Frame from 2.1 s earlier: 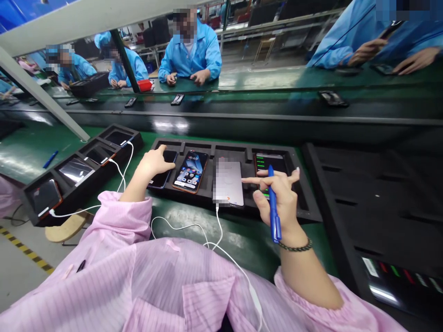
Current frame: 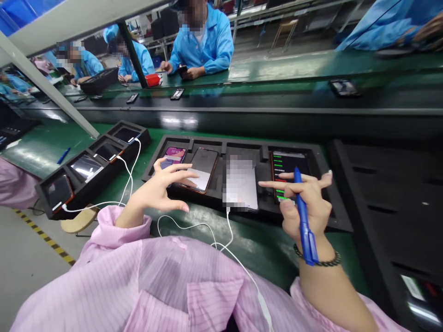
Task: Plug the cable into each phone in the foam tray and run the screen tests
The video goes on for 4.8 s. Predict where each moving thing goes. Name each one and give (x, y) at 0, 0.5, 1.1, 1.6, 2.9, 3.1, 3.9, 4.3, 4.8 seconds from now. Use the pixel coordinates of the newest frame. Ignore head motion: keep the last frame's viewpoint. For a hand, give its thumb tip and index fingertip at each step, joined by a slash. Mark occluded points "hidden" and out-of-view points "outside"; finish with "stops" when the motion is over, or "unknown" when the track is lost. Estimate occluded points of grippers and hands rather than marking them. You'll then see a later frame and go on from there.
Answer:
blue pen: (304, 217) (303, 217) (304, 217) (304, 218) (250, 204) (289, 217) (267, 220) (272, 189) (210, 177)
white earphone cable: (227, 245) (227, 245) (227, 245) (227, 245) (227, 245) (227, 245) (219, 252) (212, 254) (195, 243)
left hand: (194, 214)/(198, 177) (195, 213)/(197, 178) (204, 181)/(203, 148) (205, 194)/(203, 156) (166, 195)/(154, 161) (155, 193)/(143, 160) (230, 207)/(224, 216) (216, 216)/(205, 226) (183, 190)/(182, 202)
right hand: (279, 198)/(281, 202) (280, 198)/(282, 203) (280, 199)/(272, 195) (279, 199)/(269, 194) (229, 200)/(227, 188) (254, 202)/(252, 196) (240, 207)/(258, 218) (246, 184)/(258, 187) (200, 173)/(205, 176)

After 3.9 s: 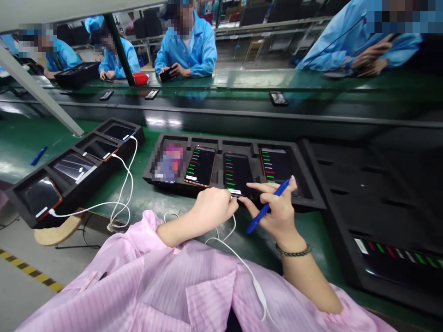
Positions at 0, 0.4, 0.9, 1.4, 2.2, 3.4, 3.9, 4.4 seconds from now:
blue pen: (267, 207) (268, 179) (213, 172) (208, 147) (205, 147) (225, 178) stops
white earphone cable: (225, 242) (222, 243) (203, 236) (202, 232) (204, 217) (197, 218) stops
left hand: (232, 199)/(227, 207) (225, 206)/(213, 218) (190, 185)/(186, 198) (191, 184)/(186, 197) (187, 199)/(183, 191) (164, 154)/(157, 133) (157, 158)/(161, 142) (151, 158)/(156, 146)
right hand: (242, 197)/(259, 206) (246, 176)/(256, 179) (203, 168)/(208, 171) (198, 147)/(206, 149) (199, 145)/(204, 147) (216, 171)/(214, 170) (213, 172)/(209, 168) (214, 171)/(210, 168)

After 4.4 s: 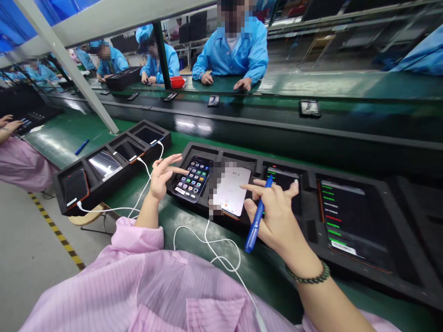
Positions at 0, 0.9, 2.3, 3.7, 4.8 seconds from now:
blue pen: (259, 215) (262, 214) (258, 217) (252, 231) (278, 242)
left hand: (173, 170)/(181, 156) (172, 185)/(185, 168) (188, 165)/(191, 143) (182, 179)/(191, 163) (187, 188)/(192, 184)
right hand: (246, 200)/(241, 194) (248, 201)/(243, 192) (242, 204)/(236, 191) (232, 213)/(233, 202) (246, 216)/(267, 232)

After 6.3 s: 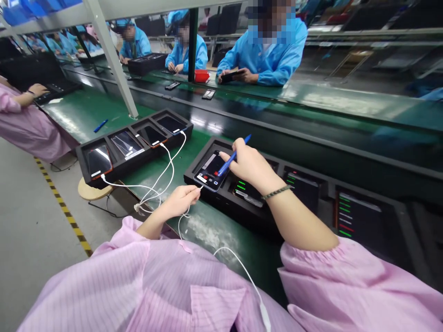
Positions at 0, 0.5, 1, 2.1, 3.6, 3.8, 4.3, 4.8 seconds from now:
blue pen: (234, 156) (227, 154) (225, 155) (223, 185) (340, 222) (362, 224) (339, 203) (267, 212)
white earphone cable: (182, 219) (181, 215) (195, 216) (197, 209) stops
left hand: (202, 190)/(192, 201) (198, 185)/(186, 195) (199, 186)/(190, 190) (243, 292)/(254, 290) outside outside (249, 247)/(255, 261) unknown
right hand: (221, 156)/(229, 153) (219, 152)/(224, 152) (221, 151)/(223, 152) (212, 182)/(215, 175) (338, 190)/(312, 192) (361, 192)/(325, 191) (348, 176)/(300, 178) (240, 193)/(231, 190)

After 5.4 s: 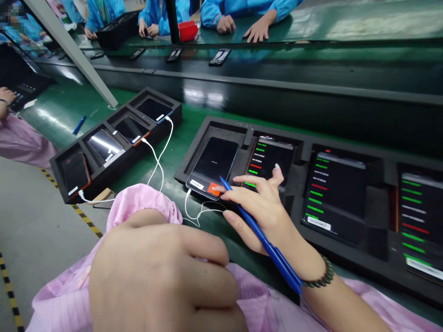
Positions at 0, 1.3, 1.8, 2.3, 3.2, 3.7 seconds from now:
blue pen: (261, 236) outside hidden outside (262, 220) (233, 213)
white earphone cable: (197, 218) (197, 218) (197, 218) (197, 218) (216, 245) (201, 227)
left hand: (236, 303)/(215, 324) outside unknown
right hand: (227, 207)/(220, 199) outside/(440, 184) unknown

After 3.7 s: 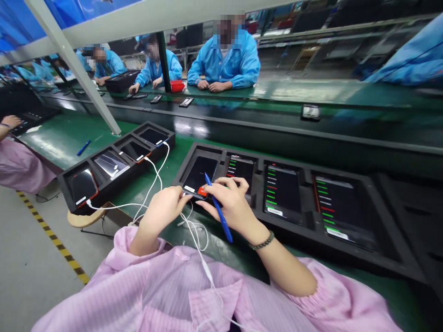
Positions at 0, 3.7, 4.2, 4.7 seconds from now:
blue pen: (218, 207) (391, 246) (248, 195) (245, 194)
white earphone cable: (195, 236) (197, 241) (214, 230) (215, 232)
dark blue-edged smartphone: (200, 176) (205, 168) (206, 168) (203, 171)
orange-edged smartphone: (239, 173) (239, 173) (232, 177) (232, 179)
left hand: (188, 197)/(180, 204) (204, 169)/(198, 175) (208, 182)/(199, 168) (207, 183)/(199, 166)
right hand: (199, 198)/(202, 193) (315, 217)/(335, 218) (234, 192)/(250, 191) (237, 185)/(248, 188)

